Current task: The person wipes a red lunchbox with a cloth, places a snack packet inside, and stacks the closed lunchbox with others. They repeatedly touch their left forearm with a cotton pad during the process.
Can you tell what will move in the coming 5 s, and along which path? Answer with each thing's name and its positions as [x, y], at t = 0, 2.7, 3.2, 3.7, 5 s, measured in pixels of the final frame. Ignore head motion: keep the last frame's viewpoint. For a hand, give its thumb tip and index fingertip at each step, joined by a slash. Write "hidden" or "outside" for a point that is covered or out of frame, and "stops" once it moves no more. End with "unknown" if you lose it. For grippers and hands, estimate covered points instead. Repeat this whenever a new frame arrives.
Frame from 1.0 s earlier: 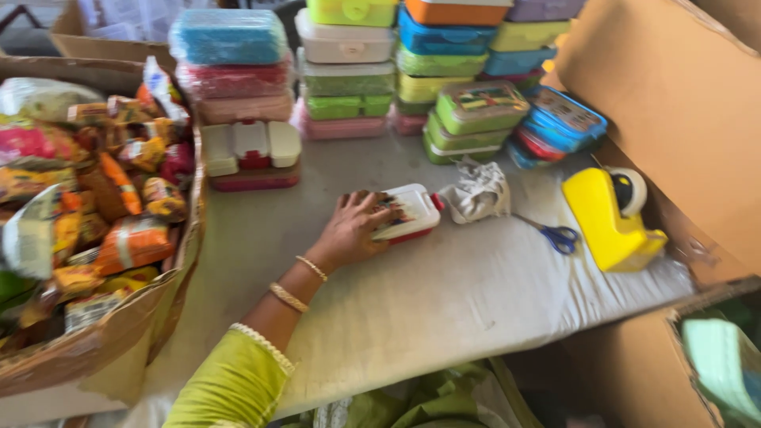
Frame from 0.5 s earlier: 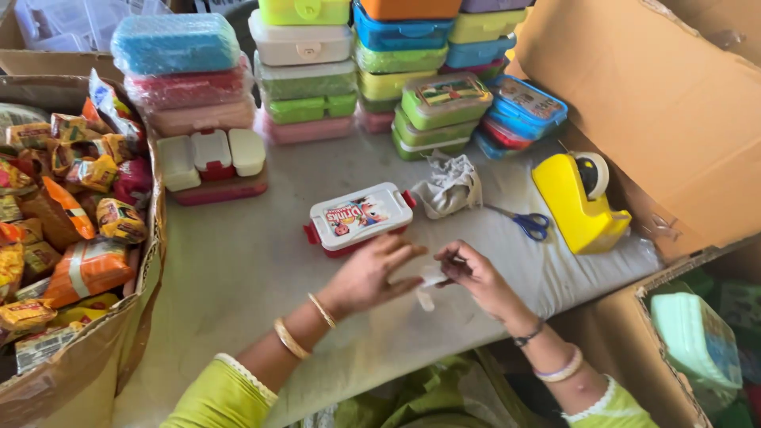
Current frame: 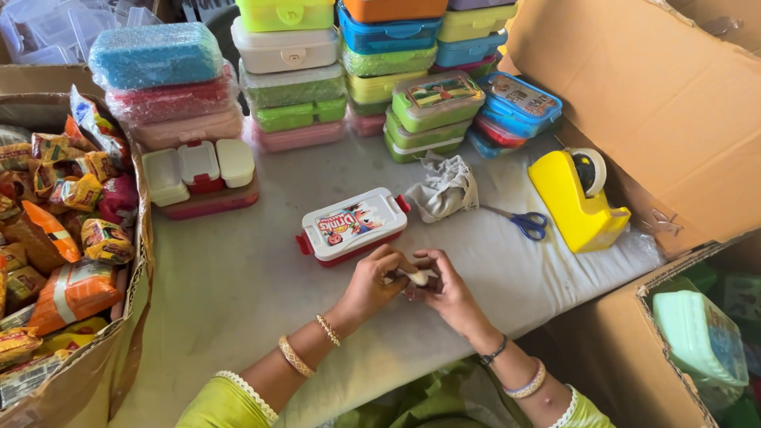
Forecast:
white cotton pad: [419, 278] [420, 280] [416, 271] [403, 254] [469, 227]
left hand: [408, 281]/[409, 268] [414, 283]/[413, 277] [409, 279]/[409, 272] [398, 260]/[396, 248] [459, 240]/[469, 227]

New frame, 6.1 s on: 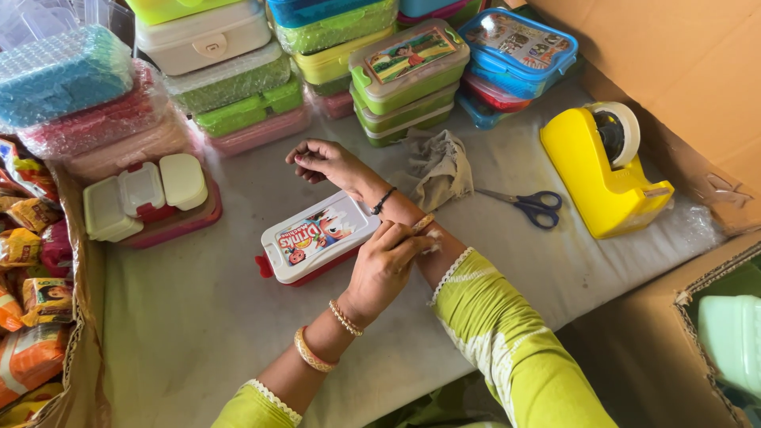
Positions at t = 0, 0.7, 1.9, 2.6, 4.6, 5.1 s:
white cotton pad: [433, 241] [432, 246] [431, 245] [434, 243] [426, 233] [418, 230]
left hand: [413, 251]/[431, 241] [414, 256]/[430, 243] [415, 256]/[430, 242] [415, 252]/[429, 240] [420, 245]/[420, 231] [410, 232]/[413, 226]

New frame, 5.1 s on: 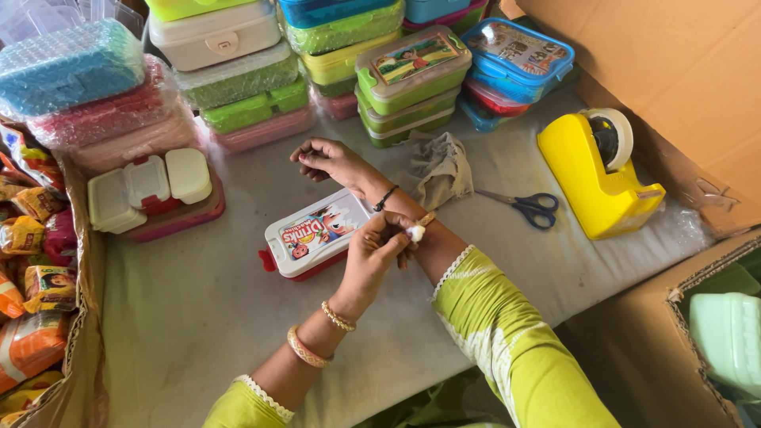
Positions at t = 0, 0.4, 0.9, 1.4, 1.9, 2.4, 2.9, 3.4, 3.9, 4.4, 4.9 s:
white cotton pad: [415, 232] [420, 233] [434, 236] [428, 236] stops
left hand: [407, 233]/[410, 228] [409, 236]/[415, 230] [430, 264]/[438, 244] [425, 253]/[432, 236] [416, 263]/[429, 241] [412, 266]/[424, 249] [428, 248]/[427, 234] [423, 243]/[425, 232] [429, 244]/[428, 230] [429, 239]/[410, 222] [423, 240]/[417, 224]
right hand: [302, 158]/[295, 161] [302, 158]/[295, 160] [301, 157]/[295, 160] [298, 165]/[294, 166] [302, 160]/[296, 160] [302, 157]/[296, 161] [297, 163]/[293, 165] [299, 157]/[293, 161] [298, 160]/[292, 162] [299, 156]/[294, 158] [309, 143]/[305, 146]

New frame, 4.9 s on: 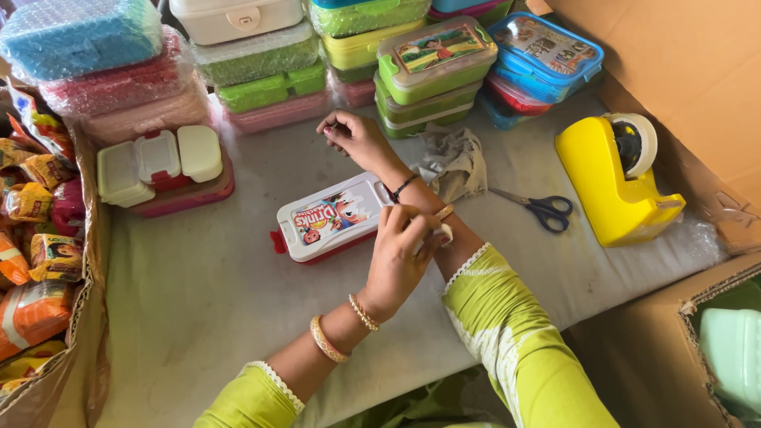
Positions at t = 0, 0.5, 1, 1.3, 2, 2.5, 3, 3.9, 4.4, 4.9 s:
red lunchbox with white printed lid: [335, 219] [335, 219] [335, 219] [335, 219] [313, 179] [312, 175] [299, 171] [308, 168] [308, 176] [312, 176]
white cotton pad: [444, 234] [444, 232] [449, 255] stops
left hand: [438, 239]/[434, 222] [433, 242]/[449, 228] [392, 216]/[400, 201] [348, 233]/[326, 163] [322, 206]/[295, 147] [319, 205]/[292, 145] [297, 183]/[268, 146] [317, 193]/[289, 145] [311, 216]/[292, 154] [308, 217]/[279, 144]
right hand: [326, 130]/[321, 132] [329, 130]/[324, 133] [330, 129]/[324, 131] [343, 130]/[338, 131] [347, 140]/[349, 141] [357, 127]/[355, 133] [352, 182]/[331, 122] [353, 190]/[331, 132] [355, 177]/[336, 134] [342, 150]/[336, 131]

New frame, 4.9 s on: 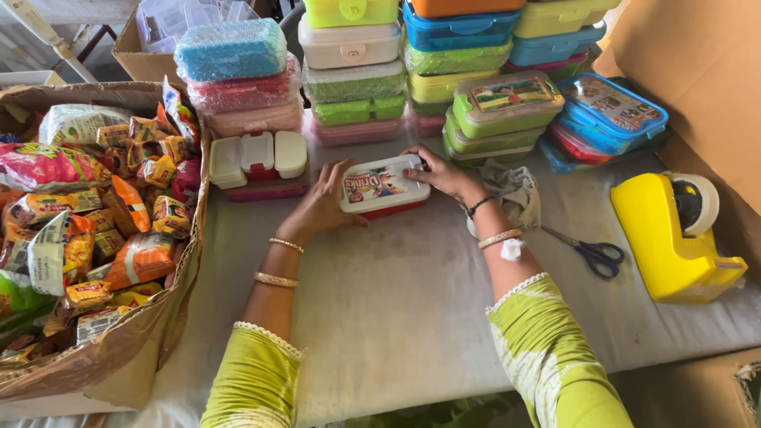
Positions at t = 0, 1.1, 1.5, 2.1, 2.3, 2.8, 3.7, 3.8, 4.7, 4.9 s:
red lunchbox with white printed lid: [383, 187] [387, 176] [396, 178] [400, 182] [400, 184] [397, 188] [375, 175] stops
left hand: [366, 226]/[353, 160] [369, 186]/[336, 150] [387, 181]/[347, 144] [406, 188]/[376, 146] [403, 186]/[380, 150] [387, 179]/[373, 153] [345, 172]/[323, 154] [348, 175]/[324, 153] [351, 174]/[330, 165] [353, 173]/[336, 162]
right hand: [404, 173]/[400, 157] [407, 168]/[406, 151] [390, 161]/[392, 148] [406, 142]/[404, 163] [403, 143]/[399, 158] [391, 150]/[398, 155] [411, 167]/[422, 149] [414, 162]/[420, 145] [412, 159]/[414, 159] [413, 157]/[413, 158]

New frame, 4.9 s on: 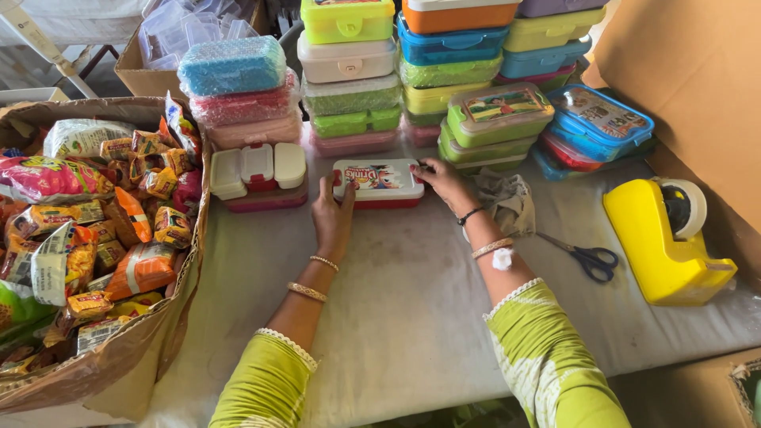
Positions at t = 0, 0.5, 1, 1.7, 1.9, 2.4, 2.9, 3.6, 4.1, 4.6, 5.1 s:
red lunchbox with white printed lid: [377, 183] [380, 176] [393, 180] [394, 175] [387, 167] [379, 137] [507, 98] [510, 90] stops
left hand: [353, 185]/[337, 175] [333, 177]/[334, 170] [357, 185]/[351, 156] [367, 178]/[356, 149] [356, 173]/[344, 144] [329, 159]/[323, 143] [361, 184]/[367, 179] [383, 200]/[388, 203] [386, 205]/[390, 206] [391, 207]/[393, 209] [395, 204]/[398, 206]
right hand: [412, 168]/[412, 169] [415, 159]/[414, 158] [430, 144]/[416, 154] [428, 141]/[422, 152] [426, 134]/[420, 133] [411, 142]/[421, 98] [554, 85]/[559, 75] [534, 87]/[566, 68] [501, 96]/[537, 71] [420, 131]/[423, 133] [436, 182]/[439, 181]

